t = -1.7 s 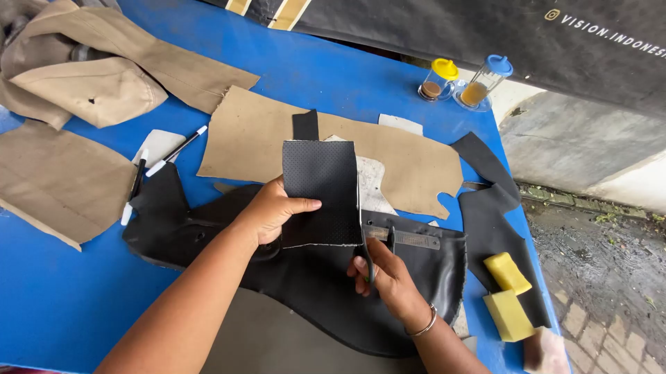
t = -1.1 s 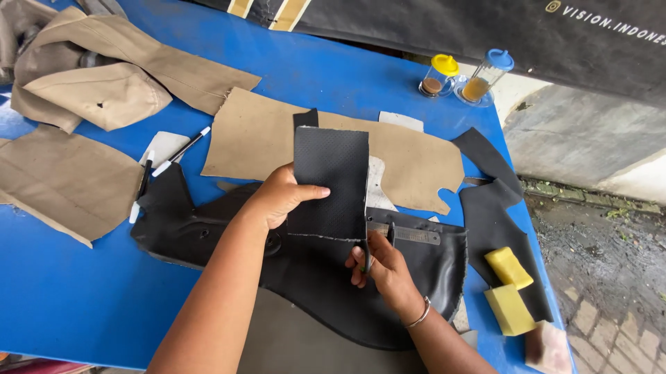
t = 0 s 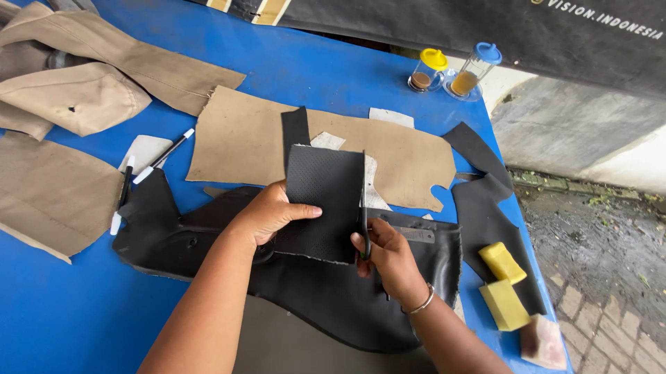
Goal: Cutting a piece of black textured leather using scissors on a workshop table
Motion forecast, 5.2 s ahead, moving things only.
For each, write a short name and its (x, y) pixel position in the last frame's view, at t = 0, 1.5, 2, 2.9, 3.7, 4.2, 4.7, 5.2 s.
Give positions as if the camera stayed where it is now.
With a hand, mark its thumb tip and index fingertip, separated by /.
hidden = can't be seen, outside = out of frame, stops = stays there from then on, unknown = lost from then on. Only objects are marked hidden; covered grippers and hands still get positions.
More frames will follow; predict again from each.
black textured leather rectangle: (323, 204) (310, 179) (309, 176) (321, 192) (317, 188) (307, 179) (315, 188) (320, 198)
black-handled scissors: (364, 213) (359, 222) (357, 224) (368, 226) (370, 221) (359, 224) (365, 226) (370, 221)
left hand: (322, 213)/(321, 185) (294, 181)/(289, 168) (293, 181)/(290, 167) (307, 191)/(301, 173) (301, 186)/(295, 169) (290, 182)/(287, 165) (299, 188)/(298, 170) (303, 196)/(303, 179)
right hand: (355, 236)/(353, 229) (361, 241)/(347, 235) (351, 249)/(349, 244) (358, 245)/(355, 239) (362, 237)/(353, 237) (352, 250)/(350, 247) (355, 247)/(352, 244) (360, 244)/(361, 246)

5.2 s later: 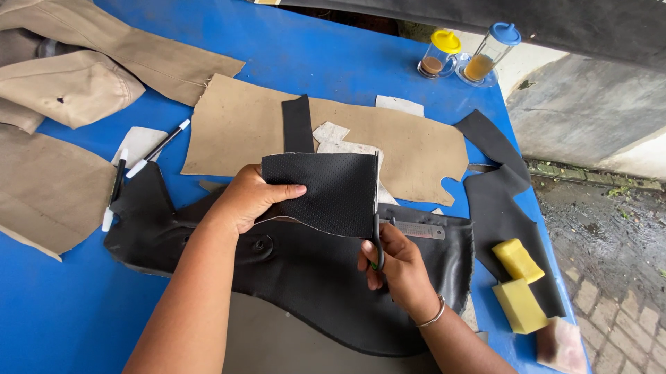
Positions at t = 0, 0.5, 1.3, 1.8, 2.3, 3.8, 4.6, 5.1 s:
black textured leather rectangle: (322, 193) (314, 177) (317, 185) (322, 192) (318, 184) (319, 192) (302, 167) (313, 179)
black-handled scissors: (376, 218) (375, 216) (370, 223) (375, 220) (378, 214) (374, 218) (362, 222) (368, 223)
left hand: (304, 192)/(304, 173) (297, 178)/(293, 162) (300, 184)/(297, 165) (304, 192)/(303, 172) (302, 182)/(294, 163) (302, 192)/(301, 171) (284, 171)/(279, 153) (296, 180)/(292, 162)
right hand: (364, 243)/(366, 245) (370, 238)/(359, 236) (359, 248)/(359, 245) (364, 244)/(361, 241) (372, 237)/(365, 231) (363, 246)/(364, 244) (356, 248)/(351, 243) (358, 247)/(356, 243)

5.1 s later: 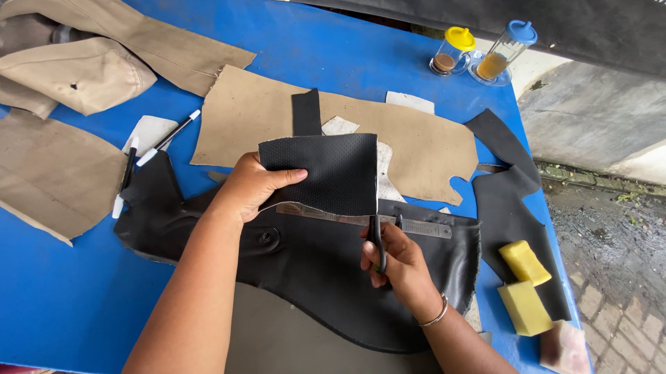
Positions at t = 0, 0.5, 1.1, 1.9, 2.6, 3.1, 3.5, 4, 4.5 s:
black textured leather rectangle: (322, 175) (328, 188) (309, 161) (323, 180) (337, 224) (362, 208) (315, 150) (316, 152) (330, 166)
black-handled scissors: (376, 220) (382, 219) (373, 218) (379, 217) (441, 207) (446, 205) (378, 213) (367, 220) (374, 221)
left hand: (305, 175)/(302, 156) (314, 186)/(311, 165) (294, 162)/(286, 144) (308, 180)/(305, 160) (319, 213)/(320, 190) (357, 208)/(373, 212) (316, 176)/(312, 158) (321, 178)/(314, 154) (331, 190)/(327, 166)
right hand: (366, 244)/(363, 240) (370, 242)/(367, 234) (368, 243)/(358, 237) (368, 242)/(365, 235) (397, 223)/(414, 198) (394, 219)/(414, 206) (371, 239)/(364, 224) (361, 252)/(358, 241) (365, 247)/(362, 240)

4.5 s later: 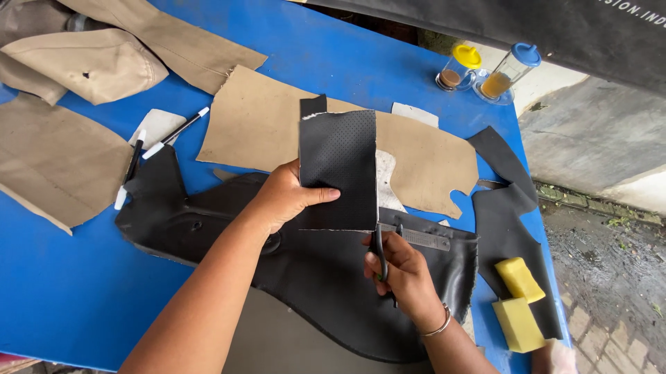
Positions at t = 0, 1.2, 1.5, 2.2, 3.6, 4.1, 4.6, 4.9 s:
black textured leather rectangle: (338, 171) (355, 205) (351, 225) (313, 201) (330, 214) (334, 221) (338, 230) (346, 252)
black-handled scissors: (378, 229) (397, 219) (411, 215) (382, 239) (379, 241) (379, 238) (378, 229) (419, 224)
left hand: (337, 195)/(335, 171) (348, 228)/(352, 201) (341, 236)/(353, 212) (310, 174)/(315, 166) (329, 193)/(322, 198) (333, 201)/(329, 204) (341, 209)/(321, 216) (359, 238)/(362, 222)
right hand: (367, 254)/(365, 247) (382, 244)/(383, 249) (392, 241)/(396, 246) (389, 272)/(374, 254) (375, 267)/(367, 256) (375, 267)/(369, 251) (376, 264)/(372, 253) (380, 257)/(395, 220)

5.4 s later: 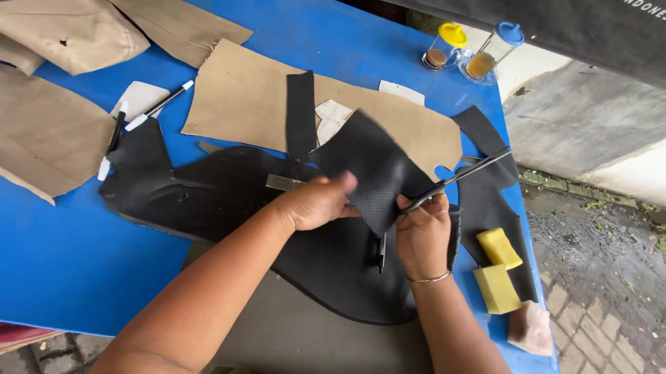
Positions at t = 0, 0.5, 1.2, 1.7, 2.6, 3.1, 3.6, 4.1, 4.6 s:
black textured leather rectangle: (373, 169) (341, 149) (331, 143) (313, 141) (329, 156) (327, 154) (332, 164) (337, 174) (339, 181)
black-handled scissors: (442, 185) (386, 192) (378, 186) (365, 196) (366, 202) (365, 202) (370, 201) (375, 198) (381, 196)
left hand: (355, 173)/(371, 185) (341, 162)/(336, 141) (326, 152)/(325, 130) (313, 145)/(309, 129) (330, 162)/(323, 143) (328, 161)/(323, 139) (333, 170)/(331, 149) (339, 179)/(339, 155) (337, 185)/(340, 156)
right hand: (400, 192)/(423, 185) (373, 206)/(377, 192) (374, 210)/(369, 210) (362, 221)/(353, 210) (359, 226)/(354, 219) (357, 230)/(354, 222) (360, 226)/(360, 225) (364, 225)/(365, 224) (370, 222)/(366, 213)

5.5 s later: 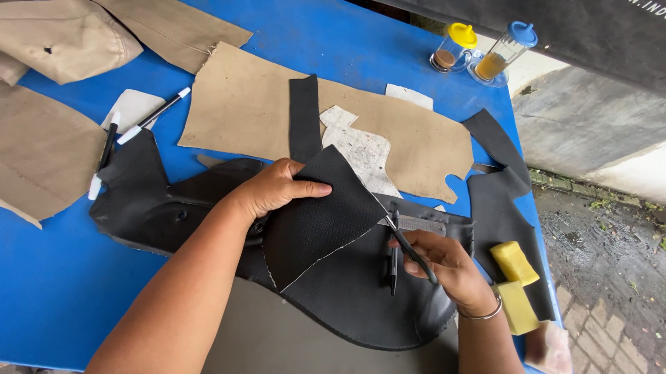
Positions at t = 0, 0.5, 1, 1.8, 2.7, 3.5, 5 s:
black textured leather rectangle: (318, 218) (318, 223) (322, 232) (328, 244) (312, 223) (324, 237) (323, 161)
black-handled scissors: (398, 235) (392, 232) (388, 231) (386, 228) (382, 234) (384, 232) (389, 219)
left hand: (326, 192)/(333, 188) (328, 198)/(334, 192) (336, 209)/(333, 211) (344, 228)/(350, 212) (326, 199)/(324, 196) (335, 222)/(340, 206) (327, 167)/(321, 149)
right hand: (406, 263)/(389, 246) (396, 264)/(390, 244) (391, 262)/(383, 246) (386, 261)/(380, 243) (388, 265)/(379, 254) (382, 262)/(375, 249) (387, 249)/(376, 231)

